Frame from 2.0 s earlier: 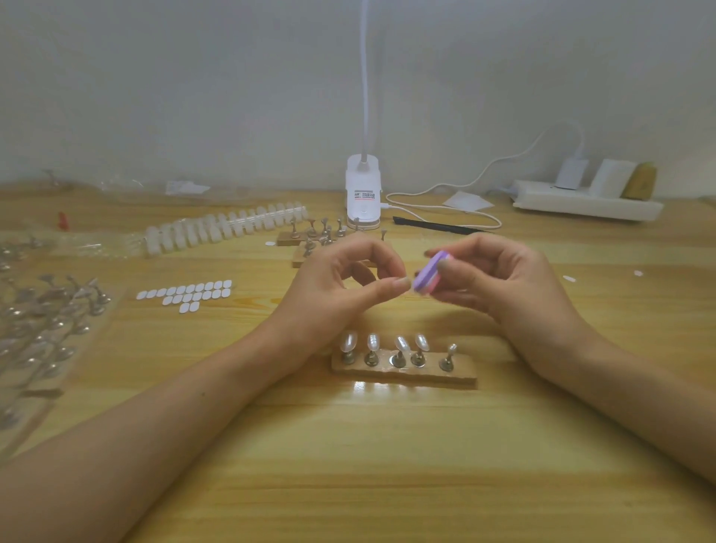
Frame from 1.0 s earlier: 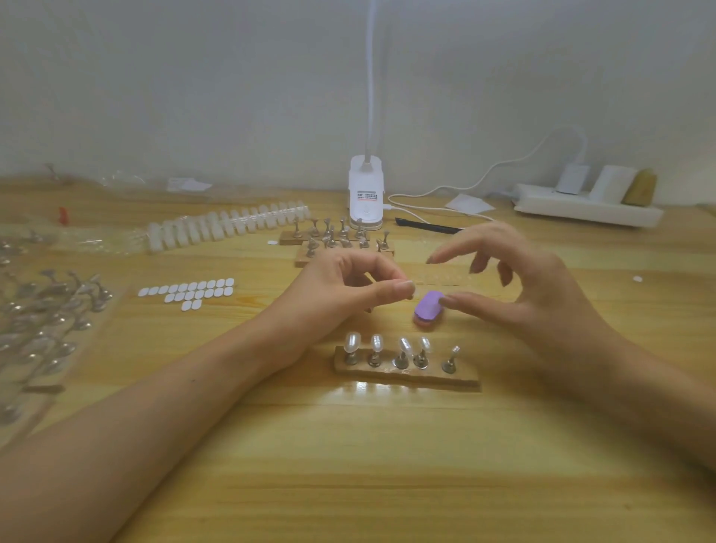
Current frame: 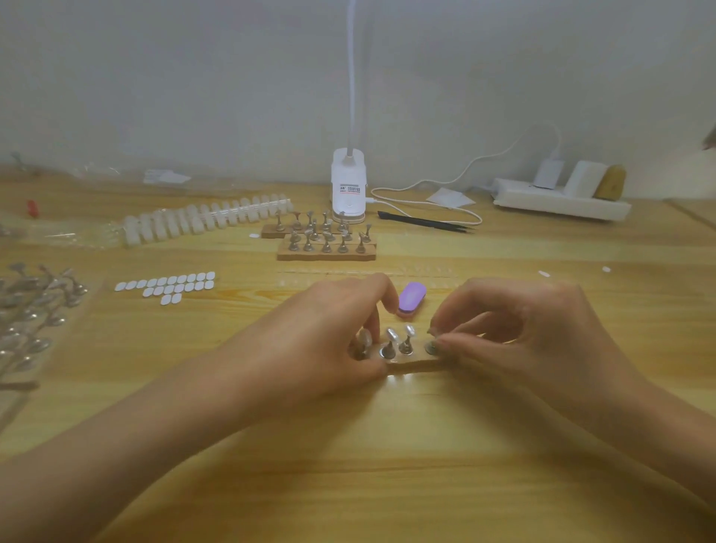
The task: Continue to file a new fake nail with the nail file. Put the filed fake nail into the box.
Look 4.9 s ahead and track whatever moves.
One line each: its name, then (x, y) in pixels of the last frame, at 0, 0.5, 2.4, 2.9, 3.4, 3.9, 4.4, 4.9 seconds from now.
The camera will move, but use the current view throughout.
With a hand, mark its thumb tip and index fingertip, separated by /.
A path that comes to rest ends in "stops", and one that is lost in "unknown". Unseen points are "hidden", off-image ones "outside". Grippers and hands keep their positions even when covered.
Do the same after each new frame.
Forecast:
purple nail buffer: (412, 298) (412, 298) (412, 298) (412, 298) hidden hidden hidden (437, 293)
wooden stand with fake nails: (394, 358) (401, 361) (649, 294) hidden hidden hidden hidden hidden
right hand: (434, 348)/(445, 338) (433, 339)/(440, 333) (666, 320)/(641, 258) unknown

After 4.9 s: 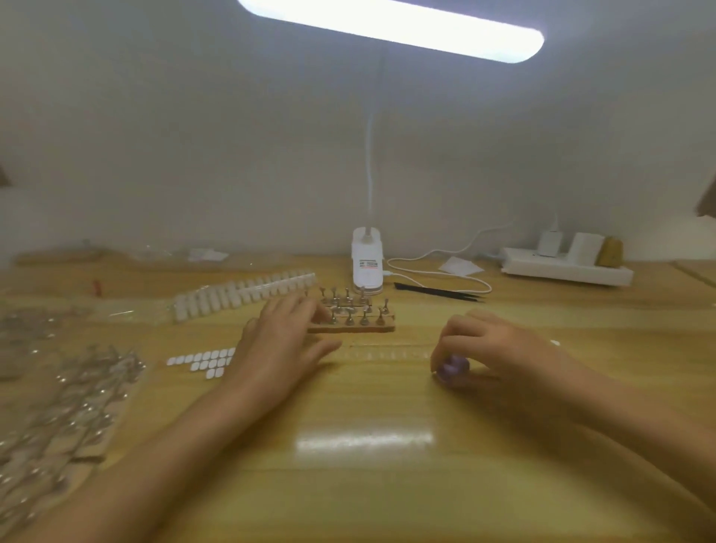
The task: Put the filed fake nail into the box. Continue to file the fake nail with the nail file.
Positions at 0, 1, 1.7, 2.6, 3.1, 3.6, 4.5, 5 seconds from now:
purple nail buffer: (452, 367) (512, 340) (512, 340) (512, 340) (512, 340) (512, 340) hidden hidden
wooden stand with metal pegs: (350, 325) (350, 325) (350, 325) (353, 332) (431, 378) (439, 381) (400, 407) (403, 408)
clear strip of nail tips: (378, 352) (388, 367) (382, 353) (312, 273) (340, 321) (342, 340) (384, 352) (384, 352)
clear fake nail: hidden hidden (418, 337) hidden hidden hidden hidden (430, 365)
metal nail holder peg: hidden hidden hidden (321, 317) (439, 342) (448, 402) stops
metal nail holder peg: hidden hidden hidden (383, 325) (422, 393) (416, 384) (416, 384) (360, 388)
metal nail holder peg: hidden hidden hidden (365, 324) (429, 375) (388, 393) stops
left hand: (342, 336)/(334, 315) (376, 370)/(359, 354) (370, 354)/(364, 363) (298, 275)/(294, 285) (330, 330)/(333, 325) (335, 337)/(343, 334) (394, 424)/(386, 361) (372, 399)/(372, 392)
right hand: (440, 374)/(436, 372) (410, 375)/(408, 341) (414, 338)/(425, 333) (402, 356)/(409, 352) (468, 447)/(484, 441) (477, 352)/(498, 352) (438, 378)/(448, 369) (434, 378)/(426, 358)

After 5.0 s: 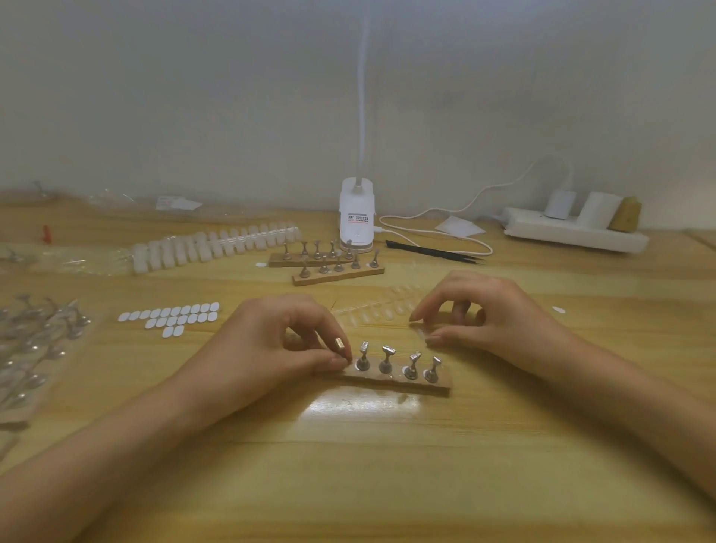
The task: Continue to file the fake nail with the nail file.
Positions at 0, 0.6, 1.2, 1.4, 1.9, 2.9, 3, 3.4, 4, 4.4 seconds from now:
clear fake nail: (421, 329) (399, 311) (370, 341) (371, 341) (403, 300) (406, 323) (406, 324) (418, 302) stops
metal nail holder peg: (340, 353) (354, 345) (363, 344) (362, 344) (357, 340) (351, 359) (349, 358) (348, 367) stops
metal nail holder peg: (362, 357) (362, 357) (362, 357) (362, 357) (362, 357) (362, 357) (362, 357) (362, 357) (368, 326) (374, 369)
left hand: (352, 365)/(353, 357) (364, 356)/(364, 352) (370, 351)/(374, 346) (376, 353)/(377, 347) (367, 353)/(363, 345) (353, 368)/(357, 363) (354, 374)/(356, 365) (367, 351)/(377, 337) (382, 337)/(383, 330) (401, 384)/(392, 350)
right hand: (424, 344)/(417, 321) (408, 318)/(401, 299) (375, 341)/(367, 330) (377, 340)/(365, 327) (414, 307)/(404, 286) (412, 325)/(406, 316) (411, 327)/(406, 316) (429, 306)/(416, 297) (431, 302)/(418, 292) (430, 304)/(421, 292)

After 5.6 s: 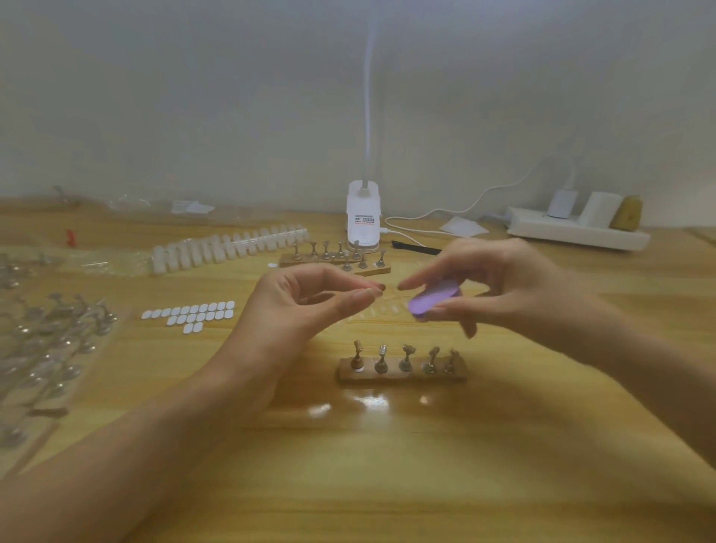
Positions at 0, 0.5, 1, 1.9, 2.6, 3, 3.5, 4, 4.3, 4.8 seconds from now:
purple nail buffer: (433, 298) (403, 308) (417, 305) (403, 335) (428, 281) (429, 278) (402, 350) (398, 351) (407, 331) (407, 339)
clear fake nail: (379, 290) (389, 297) (390, 301) (393, 309) (395, 317) (411, 347) (404, 321) (403, 321) (397, 314) (401, 323)
left hand: (379, 298)/(381, 297) (393, 304)/(386, 301) (396, 305)/(387, 311) (388, 299)/(386, 307) (394, 308)/(386, 316) (410, 332)/(406, 340) (399, 316)/(395, 324) (415, 322)/(401, 333) (410, 321)/(396, 330) (407, 326)/(401, 335)
right hand: (426, 318)/(403, 291) (400, 318)/(399, 285) (418, 303)/(415, 285) (394, 318)/(406, 309) (430, 280)/(434, 270) (434, 268)/(442, 260) (404, 333)/(415, 313) (408, 332)/(425, 314) (415, 318)/(431, 303) (411, 322)/(431, 307)

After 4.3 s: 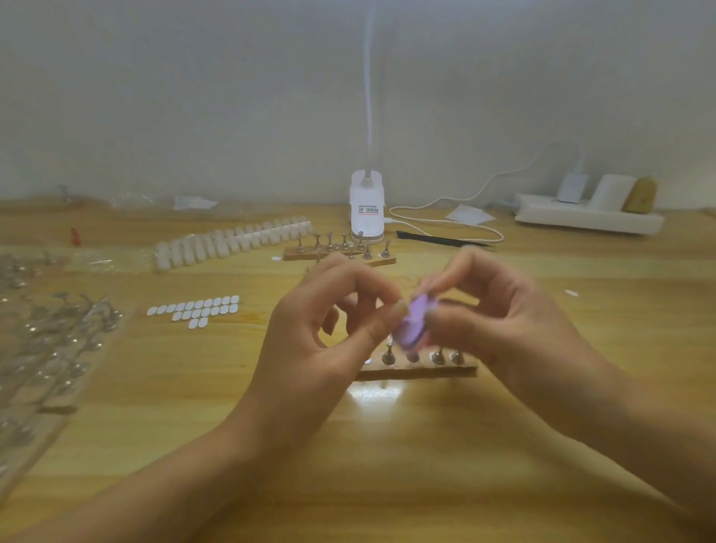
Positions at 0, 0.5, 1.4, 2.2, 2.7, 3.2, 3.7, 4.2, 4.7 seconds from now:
purple nail buffer: (415, 320) (415, 328) (434, 302) (478, 307) (472, 304) stops
clear fake nail: (404, 303) (407, 312) (402, 304) (387, 301) (393, 320) (377, 304) (381, 313) (377, 307) (377, 317)
metal nail holder peg: (458, 357) (458, 357) (458, 357) (458, 357) (460, 410) (478, 330) (458, 346) stops
left hand: (417, 310)/(404, 319) (415, 316)/(408, 325) (411, 313)/(399, 320) (393, 304)/(387, 316) (408, 319)/(392, 327) (379, 298)/(370, 311) (387, 305)/(380, 318) (384, 303)/(380, 317) (382, 362)/(371, 294)
right hand: (423, 306)/(438, 291) (419, 311)/(439, 296) (432, 295)/(453, 282) (485, 315)/(487, 296) (465, 393)/(435, 401) (472, 336)/(487, 335) (453, 350)/(448, 323) (376, 321)/(375, 305) (374, 330)/(370, 307)

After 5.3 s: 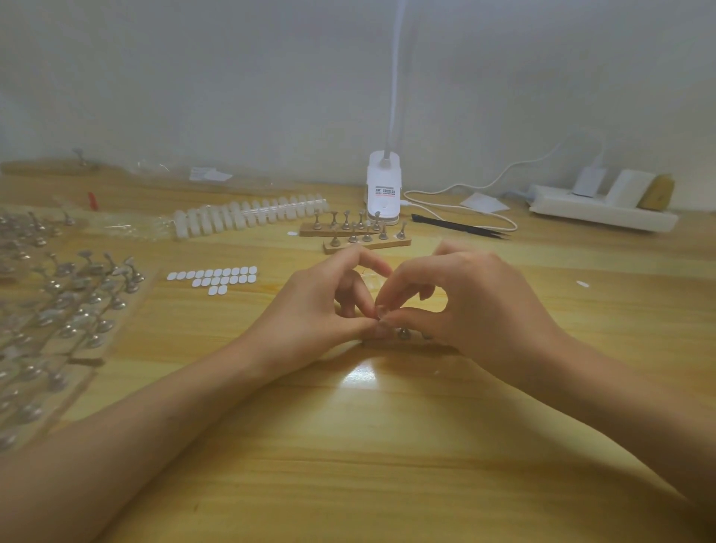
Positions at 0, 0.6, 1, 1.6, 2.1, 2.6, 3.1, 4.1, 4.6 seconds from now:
purple nail buffer: (494, 283) (494, 283) (494, 283) (494, 283) (494, 283) (494, 283) (494, 283) (494, 283) (458, 258)
clear strip of nail tips: hidden hidden hidden (406, 277) (387, 278) (384, 281) (379, 273) stops
clear fake nail: hidden hidden hidden hidden hidden (415, 270) (427, 231) (375, 226) (379, 241)
left hand: (397, 326)/(397, 275) (398, 328)/(396, 277) (395, 331)/(396, 274) (395, 338)/(402, 270) (368, 280)/(364, 263) (369, 285)/(370, 271) (362, 271)/(368, 256) (371, 221)/(370, 220) (378, 243)/(375, 248)
right hand: (373, 327)/(374, 312) (379, 304)/(380, 301) (368, 308)/(393, 298) (429, 263)/(421, 248) (415, 276)/(404, 250) (414, 273)/(421, 263) (422, 231)/(439, 232) (428, 246)/(406, 224) (447, 267)/(447, 262)

